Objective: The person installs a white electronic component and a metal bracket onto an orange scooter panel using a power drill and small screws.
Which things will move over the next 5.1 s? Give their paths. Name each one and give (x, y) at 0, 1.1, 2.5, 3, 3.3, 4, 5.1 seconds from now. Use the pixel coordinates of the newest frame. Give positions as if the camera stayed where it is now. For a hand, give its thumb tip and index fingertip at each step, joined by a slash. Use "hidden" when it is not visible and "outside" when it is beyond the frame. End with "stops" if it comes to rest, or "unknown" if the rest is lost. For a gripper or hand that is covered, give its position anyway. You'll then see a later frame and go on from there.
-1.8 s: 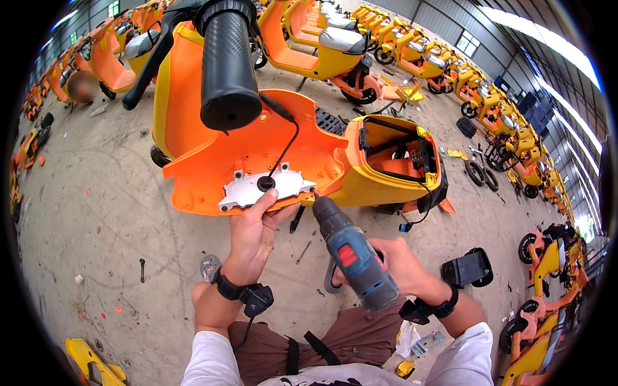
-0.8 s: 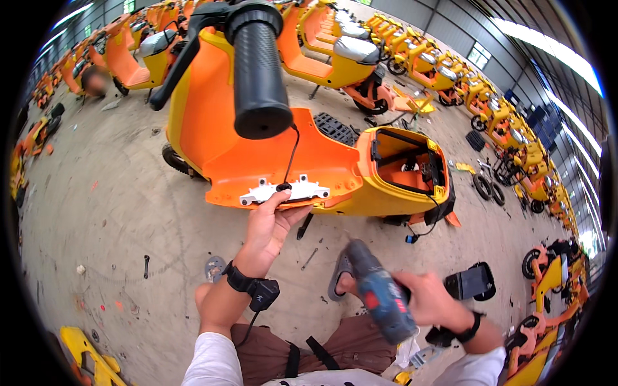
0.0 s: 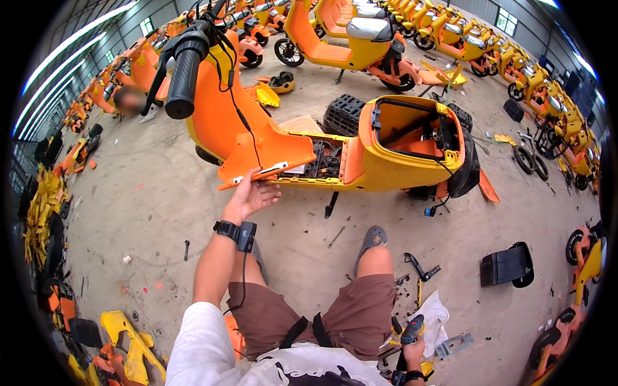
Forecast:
orange scooter panel with black oval display: (267, 160) (284, 164) (244, 161) (247, 169) (245, 165) (240, 162) (222, 170)
blue cordless power drill: (412, 331) (392, 330) (375, 340) stops
white paper sheet: (432, 318) (432, 318) (432, 318) (429, 323) (438, 336) outside (466, 371)
left hand: (257, 167)/(271, 182) (256, 168)/(262, 169) (211, 164)/(207, 152) (210, 171)/(207, 159) (215, 174)/(210, 162) (218, 173)/(212, 162) (187, 169)/(177, 157)
right hand: (406, 336)/(412, 334) (378, 336)/(387, 330) (395, 326)/(403, 321) (411, 316)/(412, 318) (426, 339)/(425, 341) outside (436, 319)/(437, 320)

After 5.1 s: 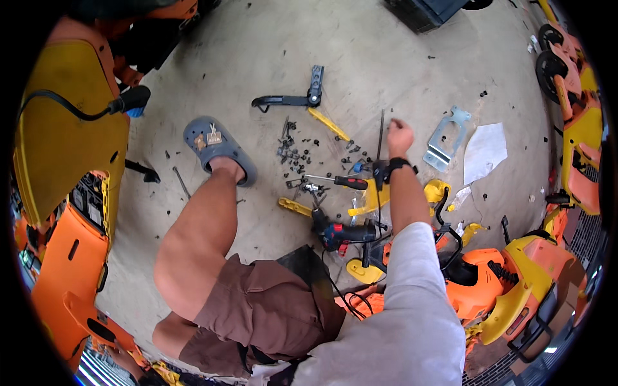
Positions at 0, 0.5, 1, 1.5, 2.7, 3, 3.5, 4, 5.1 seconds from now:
orange scooter panel with black oval display: (101, 328) (96, 320) (80, 313) (80, 313) (80, 313) (80, 313) (80, 313) (73, 301) (73, 301)
blue cordless power drill: (338, 233) (338, 233) (338, 233) (338, 233) (350, 217) (414, 355) (133, 371) (99, 274) (83, 276)
left hand: (109, 336)/(103, 338) (107, 340)/(103, 340) (114, 340)/(107, 340) (205, 336)/(217, 347) (215, 343)/(214, 337) (217, 347)/(218, 347) (142, 337)/(138, 334) (99, 299)/(98, 303) (102, 310)/(107, 309)
right hand: (392, 124)/(394, 122) (389, 110)/(390, 113) (302, 291)/(298, 287) (237, 378)/(225, 374) (359, 232)/(366, 215) (396, 350)/(365, 278) (152, 380)/(144, 345) (106, 297)/(107, 287) (101, 295)/(96, 284)

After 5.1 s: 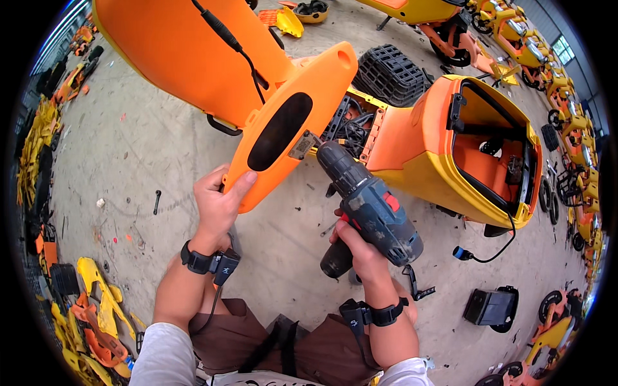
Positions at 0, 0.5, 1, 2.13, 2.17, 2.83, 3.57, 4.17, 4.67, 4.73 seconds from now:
orange scooter panel with black oval display: (288, 127) (288, 128) (287, 128) (281, 123) (282, 123) (279, 119) (273, 124) stops
blue cordless power drill: (372, 207) (369, 209) (364, 210) (362, 191) (363, 191) (366, 190) (359, 191) stops
left hand: (253, 174)/(247, 178) (258, 174)/(244, 189) (259, 176)/(246, 188) (261, 176)/(241, 187) (262, 176)/(241, 188) (254, 170)/(239, 184) (252, 177)/(234, 188) (250, 176)/(229, 188) (247, 170)/(238, 181) (247, 169)/(239, 180)
right hand: (340, 223)/(340, 209) (337, 224)/(337, 211) (333, 223)/(334, 212) (344, 203)/(335, 207) (345, 202)/(335, 206) (335, 200)/(329, 202) (332, 203)/(326, 199) (323, 200)/(321, 201) (328, 203)/(325, 199) (327, 204)/(324, 199)

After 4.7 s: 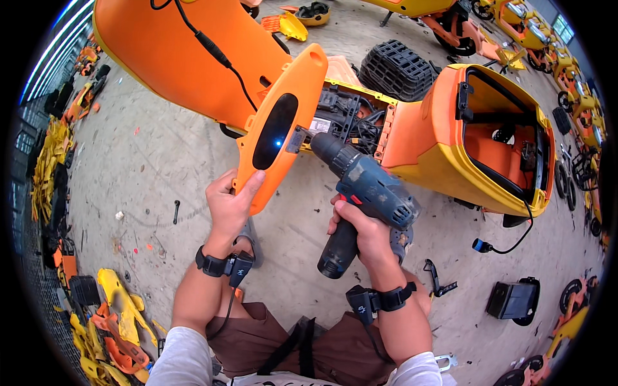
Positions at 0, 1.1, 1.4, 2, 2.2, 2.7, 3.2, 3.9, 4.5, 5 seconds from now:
orange scooter panel with black oval display: (281, 128) (281, 129) (275, 130) (270, 129) (265, 125) (251, 113) (250, 106) (279, 120) stops
blue cordless power drill: (368, 185) (367, 185) (358, 183) (353, 180) (347, 174) (351, 180) (359, 182) (354, 187) (361, 186) (361, 187)
left hand: (261, 173)/(254, 184) (259, 178)/(255, 176) (256, 176)/(248, 181) (250, 176)/(246, 172) (248, 169)/(243, 167) (244, 146)/(230, 135) (256, 141)/(248, 136) (274, 144)/(267, 150) (276, 142)/(269, 153) (279, 138)/(275, 149)
right hand: (341, 201)/(338, 197) (340, 199)/(338, 199) (330, 198)/(331, 197) (326, 194)/(325, 192) (322, 189)/(318, 189) (327, 193)/(323, 193) (332, 195)/(330, 192) (327, 201)/(327, 196) (336, 200)/(334, 191) (333, 202)/(332, 193)

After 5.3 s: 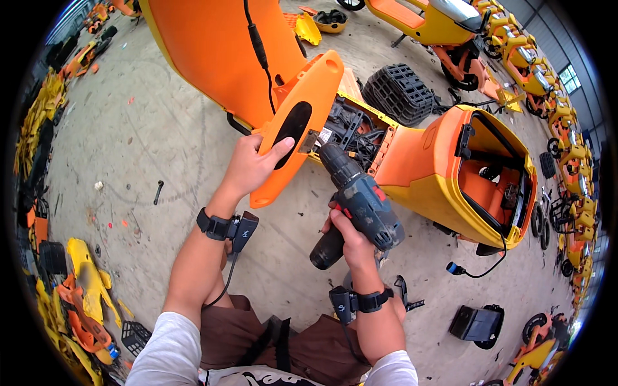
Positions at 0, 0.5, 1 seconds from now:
left hand: (291, 140)/(284, 147) (293, 153)/(286, 148) (286, 156)/(278, 152)

